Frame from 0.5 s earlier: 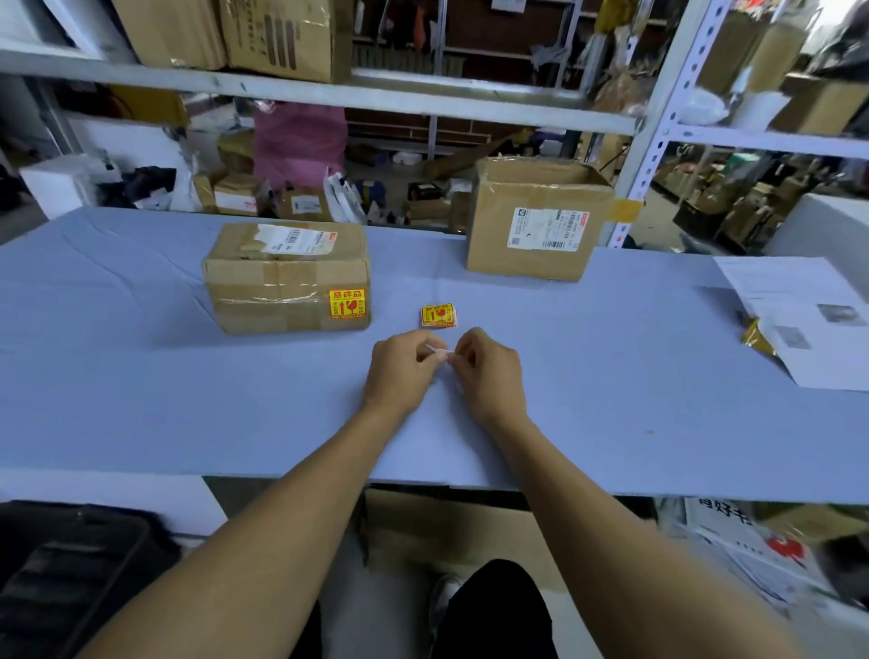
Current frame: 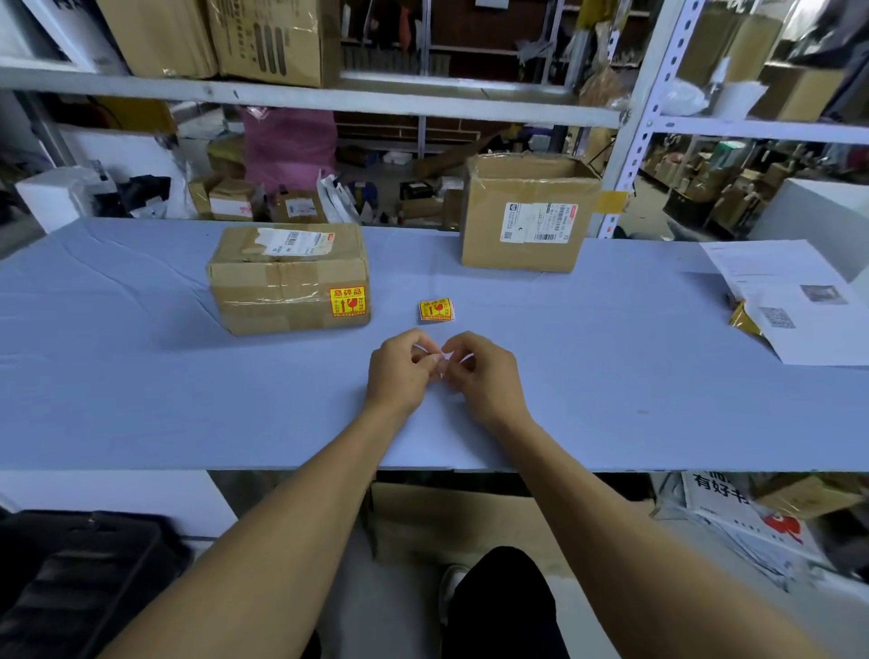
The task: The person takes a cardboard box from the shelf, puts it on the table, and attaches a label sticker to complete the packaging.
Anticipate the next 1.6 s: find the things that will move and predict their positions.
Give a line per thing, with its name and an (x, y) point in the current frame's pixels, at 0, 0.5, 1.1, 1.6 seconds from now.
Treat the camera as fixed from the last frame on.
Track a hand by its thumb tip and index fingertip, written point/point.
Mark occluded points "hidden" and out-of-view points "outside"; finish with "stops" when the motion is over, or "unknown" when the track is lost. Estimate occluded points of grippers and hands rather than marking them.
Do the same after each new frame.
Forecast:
left hand: (433, 355)/(436, 354) (448, 364)/(448, 362) (441, 357)/(446, 353) (470, 242)/(472, 238)
right hand: (448, 363)/(445, 361) (458, 362)/(448, 368) (450, 358)/(449, 359) (533, 269)/(534, 281)

